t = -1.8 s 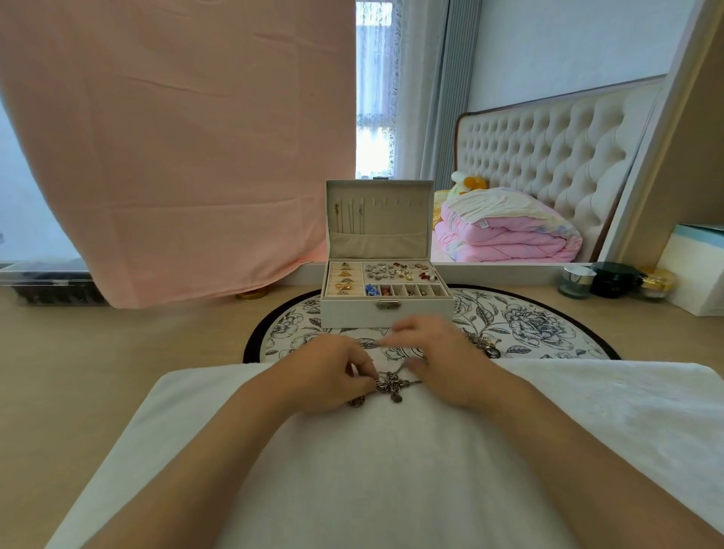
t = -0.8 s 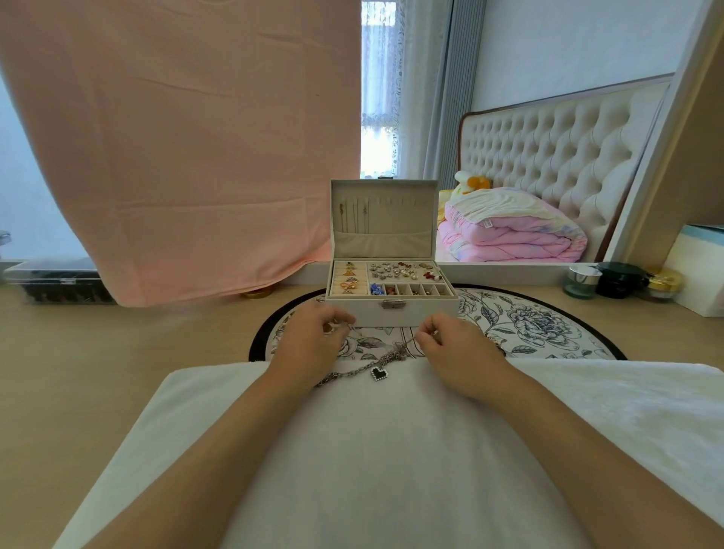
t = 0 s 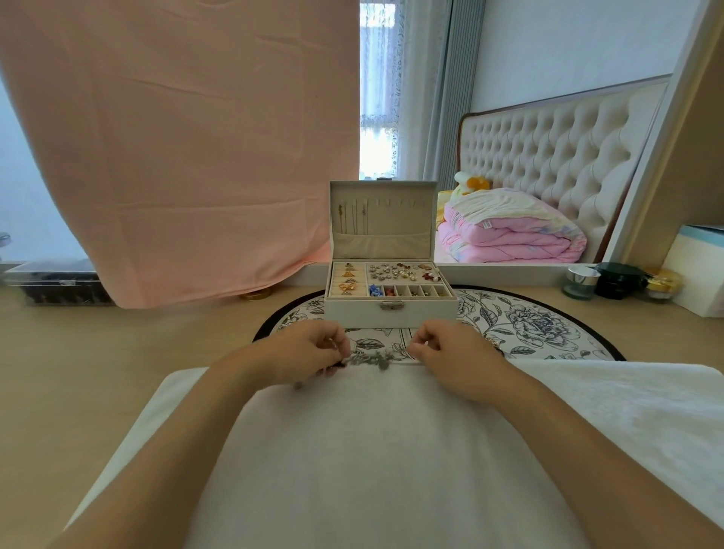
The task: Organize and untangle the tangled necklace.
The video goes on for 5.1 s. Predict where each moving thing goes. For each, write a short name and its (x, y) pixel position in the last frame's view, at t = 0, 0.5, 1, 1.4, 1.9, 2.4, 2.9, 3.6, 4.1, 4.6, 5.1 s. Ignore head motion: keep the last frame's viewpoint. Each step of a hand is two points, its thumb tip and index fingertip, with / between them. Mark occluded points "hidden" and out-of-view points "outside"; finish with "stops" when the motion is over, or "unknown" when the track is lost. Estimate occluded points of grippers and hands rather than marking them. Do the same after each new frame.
silver chain necklace with heart pendant: (371, 360) (372, 380) (381, 372) (376, 378) (377, 387) (371, 390) (390, 363) (384, 383) (393, 383) (390, 358) (425, 377)
left hand: (337, 354)/(347, 360) (366, 383)/(367, 376) (363, 364)/(372, 360) (360, 379)/(361, 378) (372, 384)/(371, 385) (371, 392)/(367, 384) (374, 387)/(374, 378) (392, 345)/(390, 363) (363, 306)/(364, 333) (374, 323)/(359, 338) (340, 286)/(341, 302)
right hand: (407, 345)/(413, 352) (384, 373)/(381, 372) (390, 355)/(398, 371) (394, 372)/(409, 382) (377, 384)/(372, 380) (372, 385)/(375, 385) (405, 337)/(406, 356) (399, 356)/(406, 360) (422, 355)/(416, 356) (434, 314)/(440, 325) (397, 345)/(398, 334)

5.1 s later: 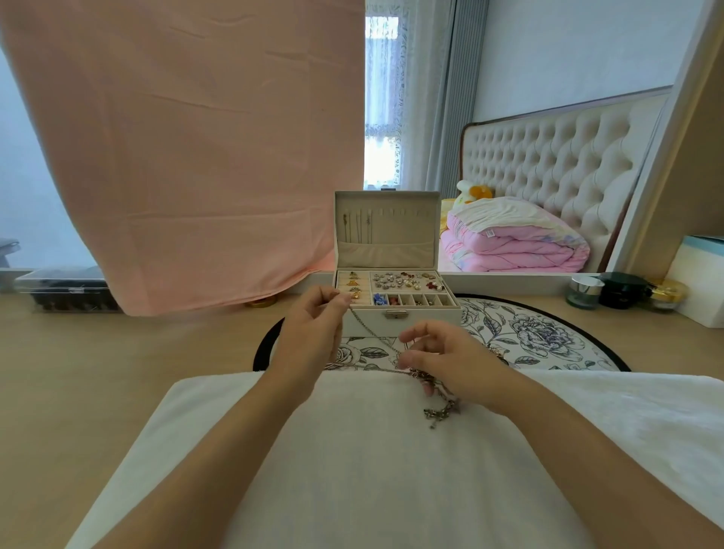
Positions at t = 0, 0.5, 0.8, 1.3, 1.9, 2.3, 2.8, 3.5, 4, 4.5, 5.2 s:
silver chain necklace with heart pendant: (430, 387) (423, 397) (417, 393) (403, 378) (405, 390) (404, 379) (418, 368) (416, 397) (416, 386) (397, 391) (406, 376)
left hand: (345, 296)/(347, 311) (333, 330)/(330, 342) (361, 357)/(375, 335) (384, 357)/(390, 361) (389, 358)/(394, 360) (383, 352)/(384, 358) (395, 354)/(395, 357) (395, 370)/(391, 374) (375, 366)/(380, 365) (365, 373)/(376, 363) (381, 353)/(386, 346)
right hand: (402, 355)/(402, 344) (409, 382)/(404, 378) (400, 369)/(399, 373) (413, 339)/(406, 344) (391, 370)/(394, 369) (401, 345)/(396, 339) (429, 319)/(422, 337) (411, 353)/(432, 388) (469, 289)/(487, 324) (409, 361)/(392, 353) (399, 356)/(399, 366)

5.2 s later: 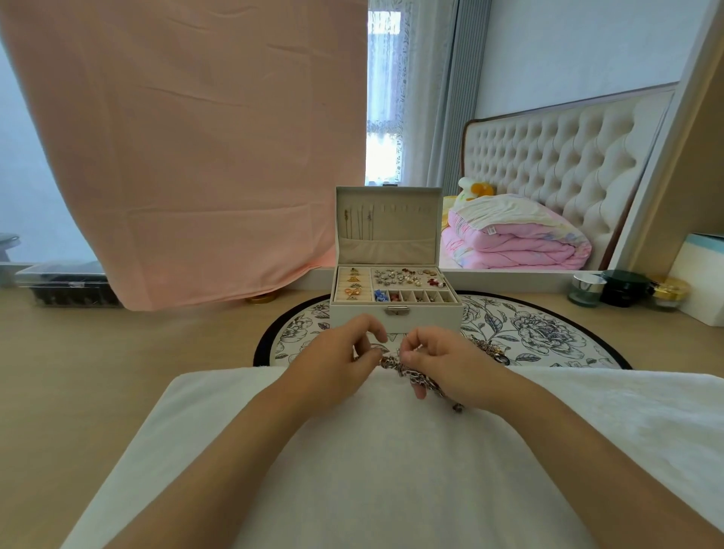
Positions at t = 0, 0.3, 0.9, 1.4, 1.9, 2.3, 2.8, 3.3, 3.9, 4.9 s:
silver chain necklace with heart pendant: (407, 372) (417, 391) (419, 381) (413, 380) (401, 381) (406, 382) (398, 380) (394, 386) (400, 374) (399, 382)
left hand: (382, 349)/(388, 341) (393, 369)/(393, 354) (395, 362)/(401, 371) (389, 347)/(399, 361) (380, 339)/(390, 358) (397, 345)/(405, 346) (396, 358)/(409, 348) (381, 356)/(396, 367) (386, 345)/(399, 355) (404, 351)/(407, 347)
right hand: (400, 353)/(400, 362) (402, 369)/(403, 377) (402, 332)/(410, 353) (411, 345)/(409, 340) (393, 357)/(389, 350) (399, 343)/(402, 346) (404, 351)/(396, 337) (395, 362)/(398, 362) (411, 343)/(413, 359) (404, 343)/(405, 351)

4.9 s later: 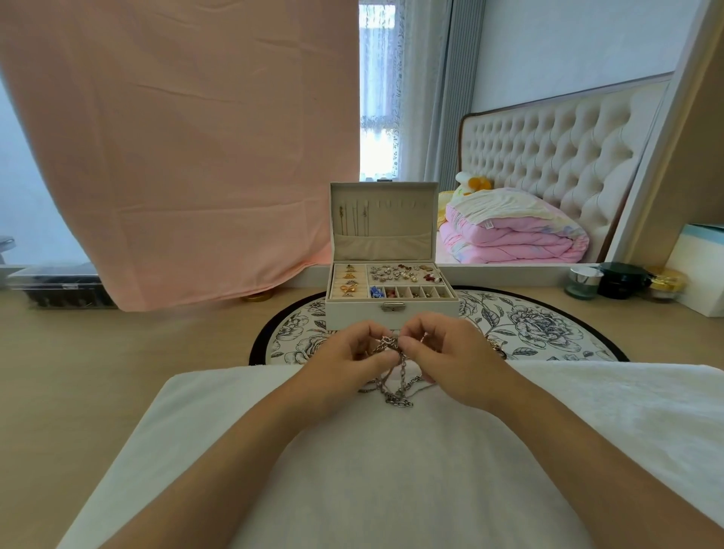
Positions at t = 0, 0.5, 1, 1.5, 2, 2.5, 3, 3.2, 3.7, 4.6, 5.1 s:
silver chain necklace with heart pendant: (395, 378) (391, 362) (389, 371) (392, 363) (390, 374) (370, 424) (366, 368) (372, 372) (370, 382) (396, 379) (407, 369)
left hand: (399, 347)/(402, 344) (379, 340)/(391, 346) (398, 347)/(398, 352) (388, 334)/(391, 351) (390, 359)/(383, 348) (361, 379)/(378, 376) (332, 325)/(342, 327) (330, 325)/(332, 342) (363, 325)/(363, 342) (356, 352)/(364, 339) (390, 345)/(397, 333)
right hand: (399, 340)/(400, 347) (400, 342)/(400, 363) (395, 333)/(389, 361) (402, 325)/(403, 350) (397, 355)/(399, 356) (399, 403)/(390, 391) (443, 324)/(449, 338) (440, 324)/(472, 348) (379, 367)/(380, 350) (387, 373)/(394, 364) (399, 335)/(390, 349)

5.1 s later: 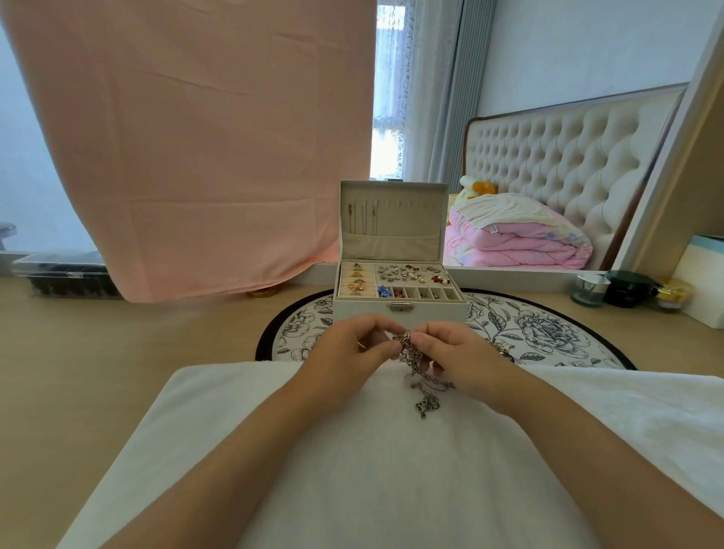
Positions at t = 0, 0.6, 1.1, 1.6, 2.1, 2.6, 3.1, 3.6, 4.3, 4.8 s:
silver chain necklace with heart pendant: (417, 370) (419, 372) (407, 373) (402, 376) (413, 356) (409, 367) (408, 371) (412, 350) (423, 368) (397, 369)
left hand: (400, 346)/(409, 333) (405, 348)/(408, 334) (402, 345)/(396, 332) (406, 341)/(415, 332) (401, 354)/(396, 342) (403, 336)/(412, 331) (405, 340)/(415, 342) (357, 343)/(370, 334) (419, 347)/(415, 331) (392, 339)/(401, 346)
right hand: (409, 335)/(400, 349) (408, 328)/(403, 346) (402, 330)/(409, 338) (409, 332)/(403, 344) (425, 312)/(421, 330) (416, 317)/(414, 343) (419, 323)/(440, 349) (444, 305)/(471, 328) (435, 314)/(432, 330) (423, 324)/(424, 335)

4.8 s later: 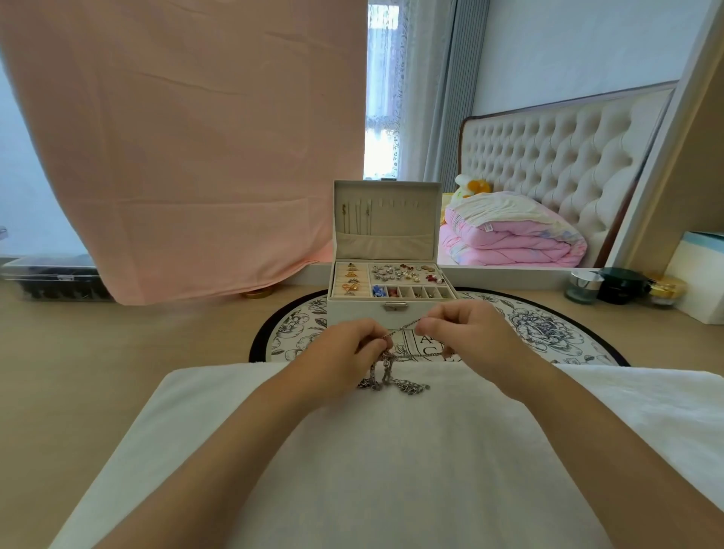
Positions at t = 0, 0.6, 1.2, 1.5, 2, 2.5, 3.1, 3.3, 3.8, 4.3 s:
silver chain necklace with heart pendant: (390, 369) (385, 367) (381, 356) (384, 359) (383, 369) (395, 367) (396, 354) (397, 357) (403, 359) (386, 354)
left hand: (386, 339)/(395, 346) (378, 342)/(390, 328) (372, 327)/(388, 324) (381, 330)/(385, 321) (391, 339)/(384, 328) (393, 347)/(401, 346) (386, 342)/(390, 354) (373, 337)/(376, 353) (374, 327)/(370, 345) (376, 315)/(354, 335)
right hand: (416, 323)/(417, 334) (421, 333)/(407, 331) (394, 342)/(383, 317) (399, 337)/(382, 329) (392, 346)/(391, 352) (403, 335)/(395, 346) (429, 305)/(431, 325) (426, 303)/(439, 330) (430, 312)/(443, 338) (431, 301)/(413, 314)

